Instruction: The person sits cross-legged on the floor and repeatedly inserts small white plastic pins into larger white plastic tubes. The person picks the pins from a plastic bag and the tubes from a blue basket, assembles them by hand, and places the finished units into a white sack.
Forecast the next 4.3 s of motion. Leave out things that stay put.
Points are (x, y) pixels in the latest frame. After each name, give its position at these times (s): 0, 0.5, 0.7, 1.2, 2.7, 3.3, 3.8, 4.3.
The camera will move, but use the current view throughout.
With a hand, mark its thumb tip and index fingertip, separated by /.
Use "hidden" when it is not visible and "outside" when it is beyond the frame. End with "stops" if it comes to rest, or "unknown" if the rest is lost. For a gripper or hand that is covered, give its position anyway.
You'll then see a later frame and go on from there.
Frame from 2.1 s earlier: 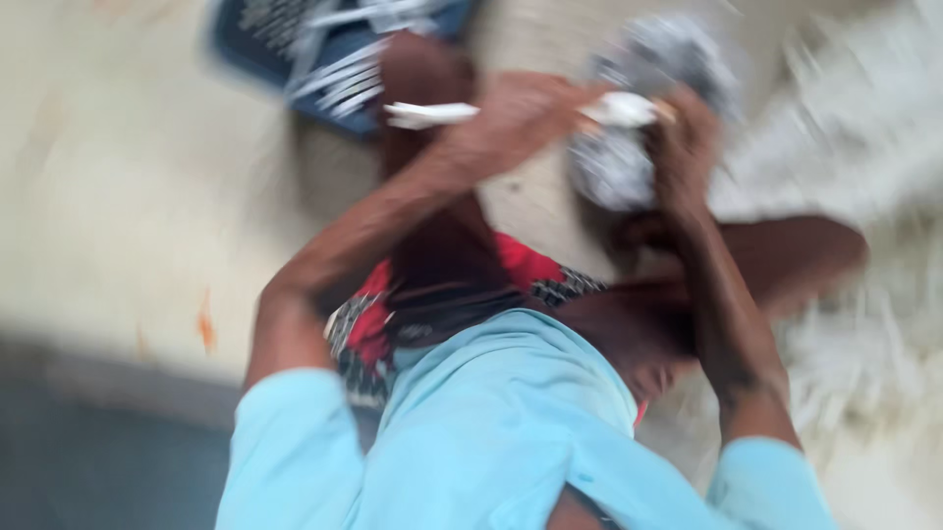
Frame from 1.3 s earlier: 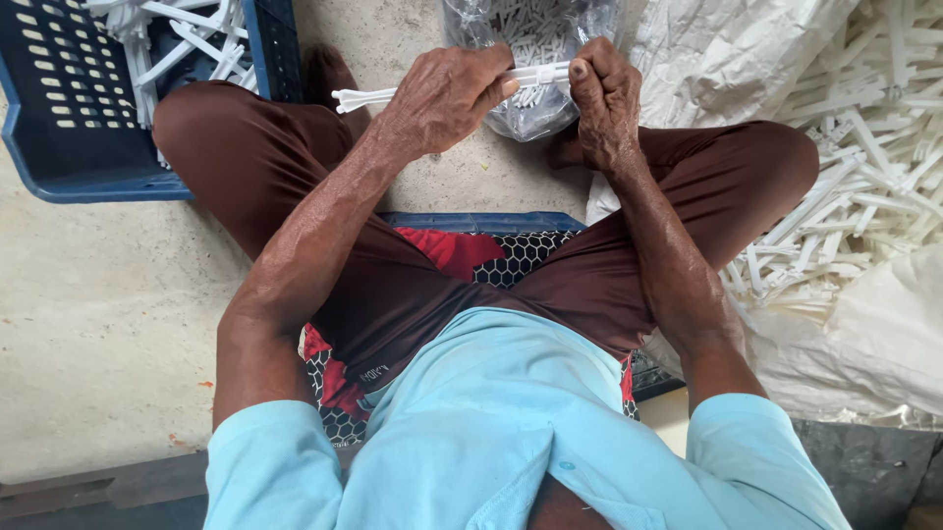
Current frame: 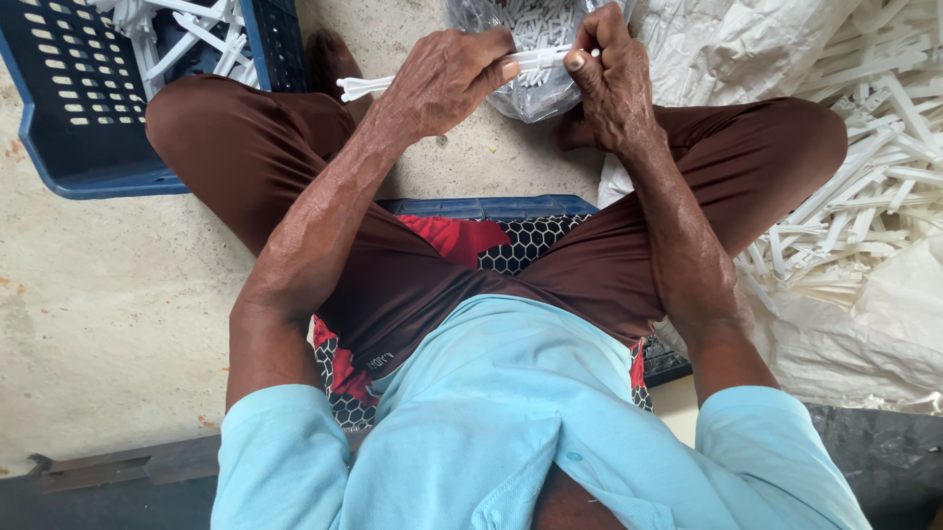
white plastic tube: (463, 72) (448, 69) (453, 61) (449, 73) (444, 72) (447, 76) (440, 65) (440, 69)
left hand: (519, 68)/(505, 66) (519, 76)/(499, 69) (514, 57)/(489, 54) (516, 75)/(498, 75) (521, 72)/(497, 68) (524, 75)/(498, 72) (512, 60)/(497, 50) (523, 70)/(497, 60)
right hand: (569, 57)/(578, 51) (568, 51)/(573, 79) (576, 52)/(578, 55) (569, 61)/(577, 70) (566, 61)/(571, 76) (569, 53)/(580, 71) (560, 52)/(567, 53) (569, 41)/(575, 72)

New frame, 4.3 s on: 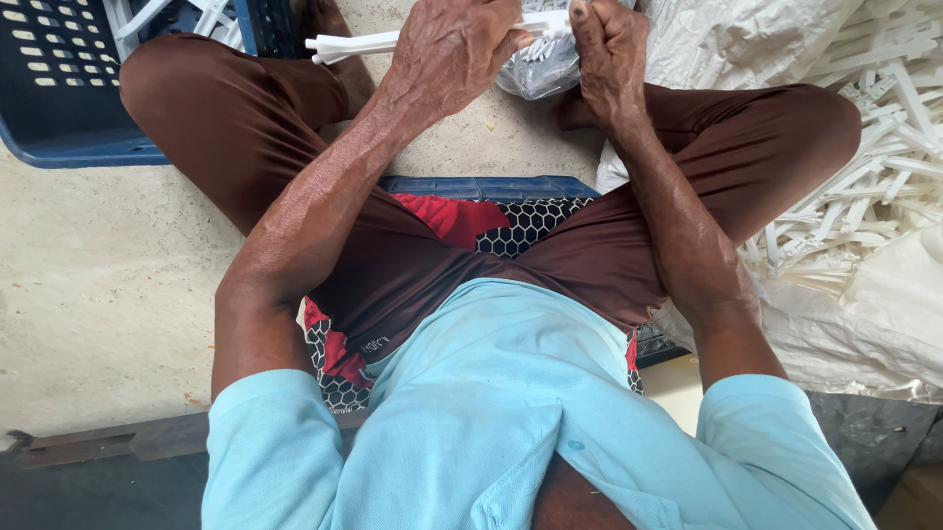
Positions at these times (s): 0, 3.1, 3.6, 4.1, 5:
left hand: (531, 40)/(503, 27) outside outside outside outside

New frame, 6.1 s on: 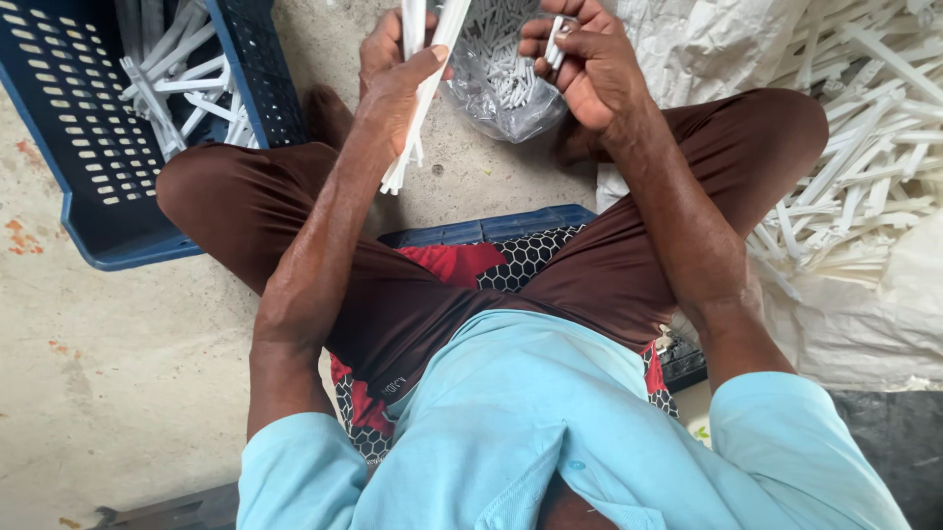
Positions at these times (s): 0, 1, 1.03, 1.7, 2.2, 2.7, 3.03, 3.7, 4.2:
white plastic tube: (427, 85) (463, 62) (463, 64) (455, 75) (453, 82) (453, 90) (464, 80) (493, 9) (465, 60)
white plastic tube: (413, 29) (421, 30) (424, 31) (439, 39) (445, 45) (452, 54) (479, 34) outside (476, 11)
small white plastic pins: (556, 41) (561, 23) (561, 24) (543, 28) (547, 40) hidden hidden hidden hidden
left hand: (441, 49)/(434, 21) (458, 65)/(447, 54) (457, 66)/(450, 54) (459, 73)/(453, 59) (465, 78)/(459, 65) (473, 83)/(462, 72) (485, 74)/(478, 45) outside (478, 49)/(470, 24)
right hand: (561, 30)/(554, 9) outside/(573, 16) outside/(574, 18) (557, 31)/(562, 18) (551, 43)/(559, 28) (562, 25)/(572, 60) (572, 35)/(575, 40) outside (608, 11)/(608, 7)

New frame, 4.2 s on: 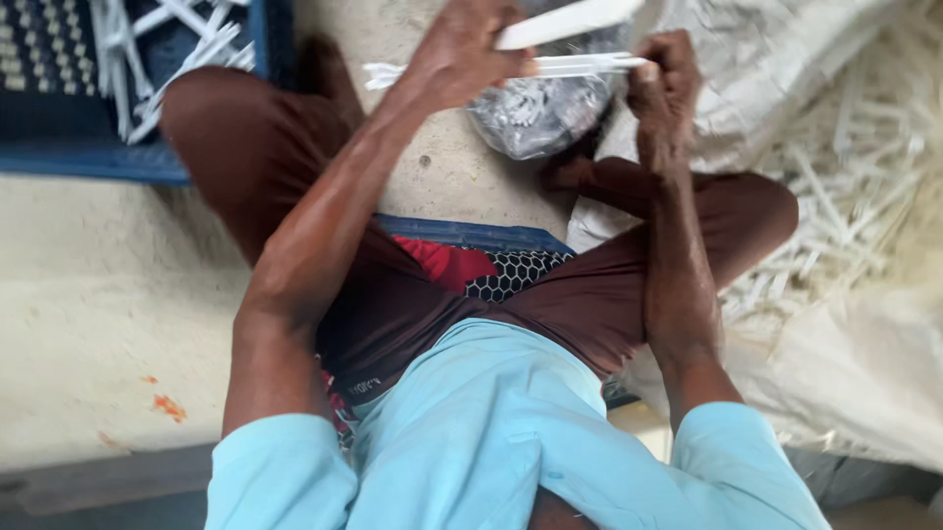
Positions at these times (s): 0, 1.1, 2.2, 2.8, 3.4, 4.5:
white plastic tube: (508, 69) (497, 78) (488, 75) (487, 77) stops
white plastic tube: (538, 28) (513, 51) (497, 49) (499, 51) (501, 60) (497, 61)
left hand: (529, 64)/(526, 38) (522, 72)/(508, 65) (515, 72)/(501, 52) (515, 73)/(503, 54) (519, 84)/(509, 69) (516, 85)/(501, 63)
right hand: (651, 74)/(646, 69) (628, 74)/(610, 94) (622, 86)/(610, 99) (618, 92)/(609, 107) (614, 84)/(608, 109) (608, 84)/(602, 100)

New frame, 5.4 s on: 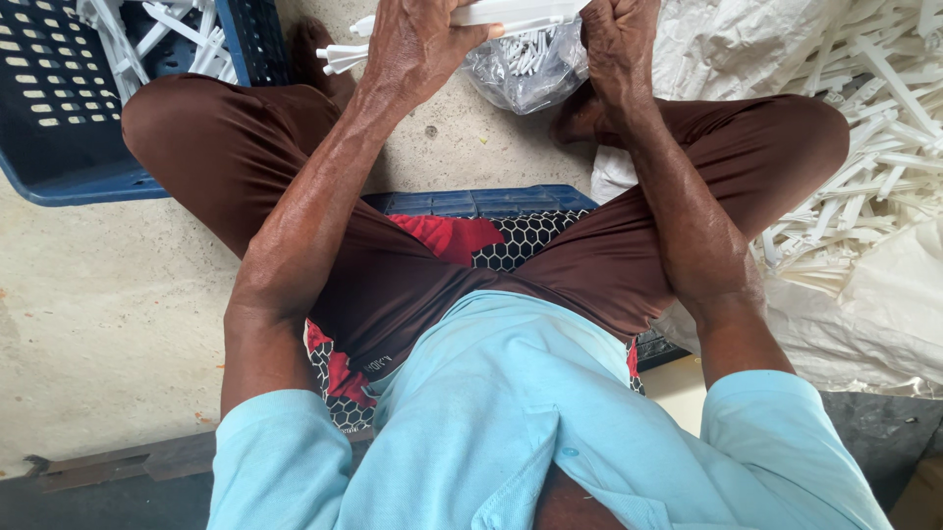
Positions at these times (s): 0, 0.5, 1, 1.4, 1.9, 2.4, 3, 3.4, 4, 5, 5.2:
white plastic tube: (469, 13) (465, 7) (462, 1) outside (469, 2) (469, 15) (469, 14) (474, 27) stops
small white plastic pins: hidden (568, 38) (586, 6) outside outside outside hidden hidden hidden hidden hidden
right hand: outside/(592, 33) (558, 25)/(566, 8) outside outside outside (589, 4)/outside outside outside/(602, 22) outside/(597, 30) (617, 6)/outside outside/(599, 19)

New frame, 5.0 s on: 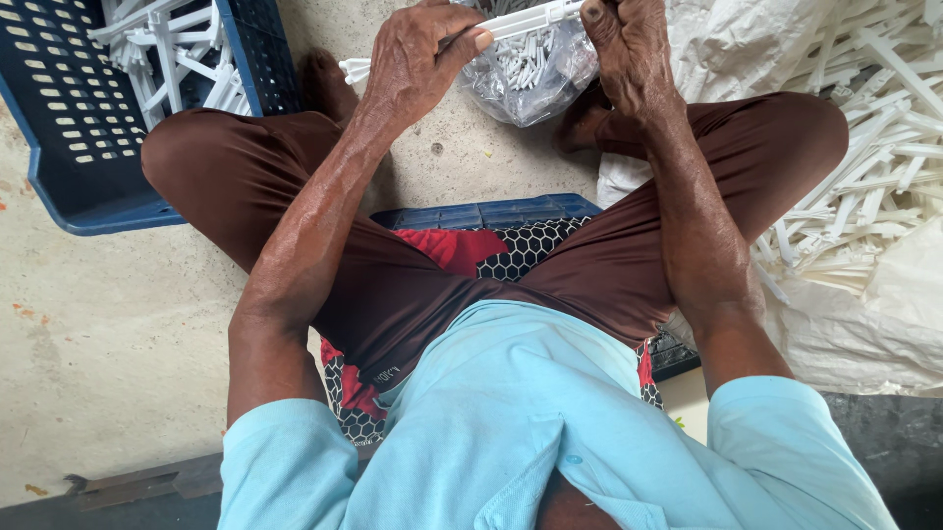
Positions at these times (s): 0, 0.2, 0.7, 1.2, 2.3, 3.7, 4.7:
right hand: (601, 14)/outside (589, 6)/(589, 29) (610, 35)/(593, 24) (601, 17)/(595, 29) (588, 12)/(578, 16) outside/(582, 34) unknown

